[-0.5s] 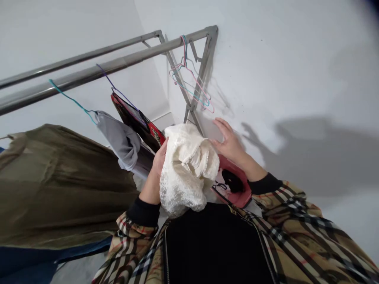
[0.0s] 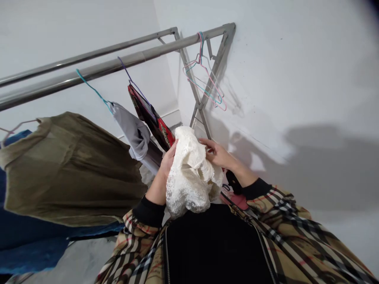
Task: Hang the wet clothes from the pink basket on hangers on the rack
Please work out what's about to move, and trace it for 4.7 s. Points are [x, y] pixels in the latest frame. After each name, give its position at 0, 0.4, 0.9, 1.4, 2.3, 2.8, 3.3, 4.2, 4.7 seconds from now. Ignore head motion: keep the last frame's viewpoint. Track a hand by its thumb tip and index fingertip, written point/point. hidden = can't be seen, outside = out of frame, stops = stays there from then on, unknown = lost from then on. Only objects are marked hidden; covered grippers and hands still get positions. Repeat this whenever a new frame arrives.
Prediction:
cream lace top: [189, 172] [198, 171] [196, 162] [196, 180] [201, 185] [204, 186] [207, 186] [194, 173] [181, 179]
grey garment on teal hanger: [136, 136] [136, 136] [136, 136] [136, 136] [110, 176] [80, 163] stops
red patterned garment on purple hanger: [154, 122] [154, 122] [154, 122] [154, 122] [154, 122] [153, 145] [146, 148] [111, 152] [111, 152]
olive shirt on hanger: [68, 174] [68, 174] [68, 174] [68, 174] [40, 196] [60, 183] stops
left hand: [179, 140]/[193, 141] [185, 155]/[182, 152] [195, 170]/[191, 164] [144, 155]/[130, 147] [66, 161]/[54, 150] [149, 118]/[135, 108] [120, 121]/[121, 117] [175, 176]/[176, 166] [161, 171]/[160, 168]
right hand: [200, 154]/[196, 142] [206, 139]/[199, 133] [195, 149]/[188, 144] [212, 155]/[210, 153] [209, 162]/[211, 156] [214, 161]/[214, 158] [216, 161]/[216, 157] [200, 146]/[195, 144] [211, 136]/[210, 134]

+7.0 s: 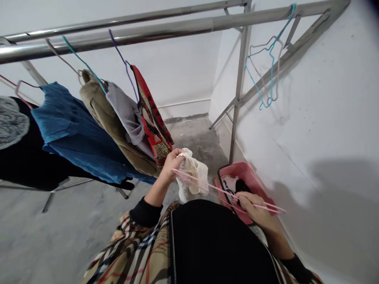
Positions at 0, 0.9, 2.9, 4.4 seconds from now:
cream lace top: [191, 176] [194, 171] [203, 176] [209, 179]
pink hanger: [228, 193] [219, 174] [195, 163] [206, 167]
left hand: [186, 156]/[184, 155] [215, 185]/[215, 180] [173, 167]/[174, 165] [185, 170]/[187, 169]
right hand: [239, 195]/[233, 200] [221, 175]/[221, 185] [246, 167]/[246, 163] [241, 175]/[234, 171]

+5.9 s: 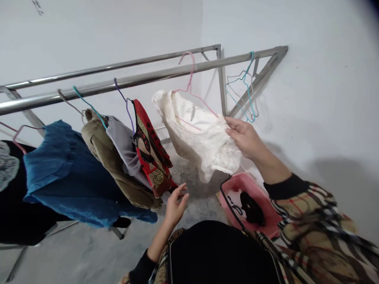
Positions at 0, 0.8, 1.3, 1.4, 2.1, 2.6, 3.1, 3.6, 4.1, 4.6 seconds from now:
cream lace top: [198, 136] [185, 140] stops
white top with blue trim: [236, 204] [236, 204] [236, 204] [236, 204] [234, 195] [241, 189] [259, 174] [249, 181] [226, 173] [243, 186]
pink hanger: [191, 99] [176, 103] stops
left hand: [188, 194]/[185, 185] [192, 202]/[190, 195] [217, 203]/[213, 201] [224, 204]/[219, 203] [223, 220]/[216, 224] [226, 215]/[220, 219] [238, 198]/[232, 190] [227, 175]/[228, 175] [228, 162]/[231, 165] [229, 175]/[224, 164]
right hand: [223, 130]/[218, 120] [203, 185]/[202, 175] unknown

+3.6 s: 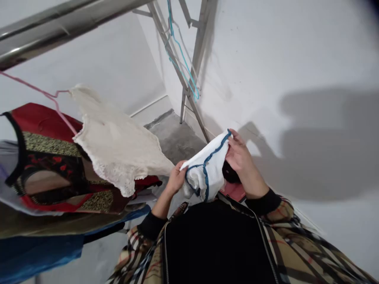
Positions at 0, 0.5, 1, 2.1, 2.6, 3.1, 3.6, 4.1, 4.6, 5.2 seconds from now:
white top with blue trim: [206, 169] [180, 170] [195, 181] [194, 183] [196, 170] [209, 176] [209, 174] [205, 184] [211, 180] [195, 181]
left hand: [188, 165]/[191, 163] [177, 158]/[184, 158] [178, 175]/[179, 159] [191, 183]/[194, 172] [167, 170]/[171, 163] [186, 173]/[186, 169] [203, 176]/[202, 169] [181, 173]/[186, 170] [206, 180]/[199, 172] [168, 174]/[171, 172]
right hand: [228, 138]/[230, 131] [205, 149]/[205, 136] [198, 162]/[194, 157] [204, 172]/[195, 166] [222, 158]/[213, 146] [217, 160]/[207, 151] [208, 166]/[202, 159] [216, 164]/[211, 157] [210, 167]/[205, 161] [214, 164]/[208, 159]

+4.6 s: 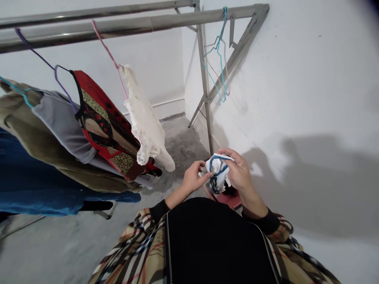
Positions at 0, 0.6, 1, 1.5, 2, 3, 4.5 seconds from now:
white top with blue trim: [218, 172] [201, 171] [179, 179] [178, 186] [174, 187] [174, 191] [168, 176]
turquoise hanger: [217, 65] [217, 65] [217, 65] [216, 66] [221, 64] [214, 64] [213, 182]
left hand: [211, 174]/[206, 166] [178, 160]/[180, 159] [182, 166]/[182, 169] [173, 173]/[174, 176] [173, 174]/[173, 178] [169, 178]/[169, 182] [165, 160]/[167, 158]
right hand: [222, 158]/[218, 152] [223, 159]/[218, 154] [223, 110]/[224, 104] [217, 95]/[220, 90] [222, 92]/[227, 82] [233, 84]/[238, 74] [220, 177]/[214, 179]

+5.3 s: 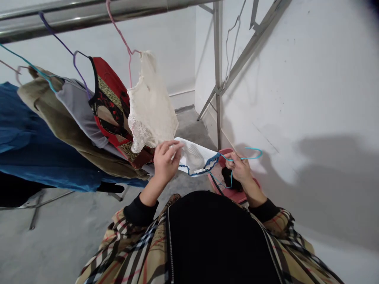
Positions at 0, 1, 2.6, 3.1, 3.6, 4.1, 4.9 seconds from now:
white top with blue trim: [195, 158] [194, 166] [199, 164] [202, 165] [203, 162] [207, 167] [222, 146]
turquoise hanger: [228, 162] hidden [211, 156] [198, 155] [187, 152] [199, 151] [225, 112]
left hand: [180, 151]/[183, 145] [184, 139]/[183, 140] [187, 156]/[189, 152] [176, 158]/[177, 155] [176, 158]/[177, 157] [185, 159]/[187, 156] [174, 157]/[171, 147]

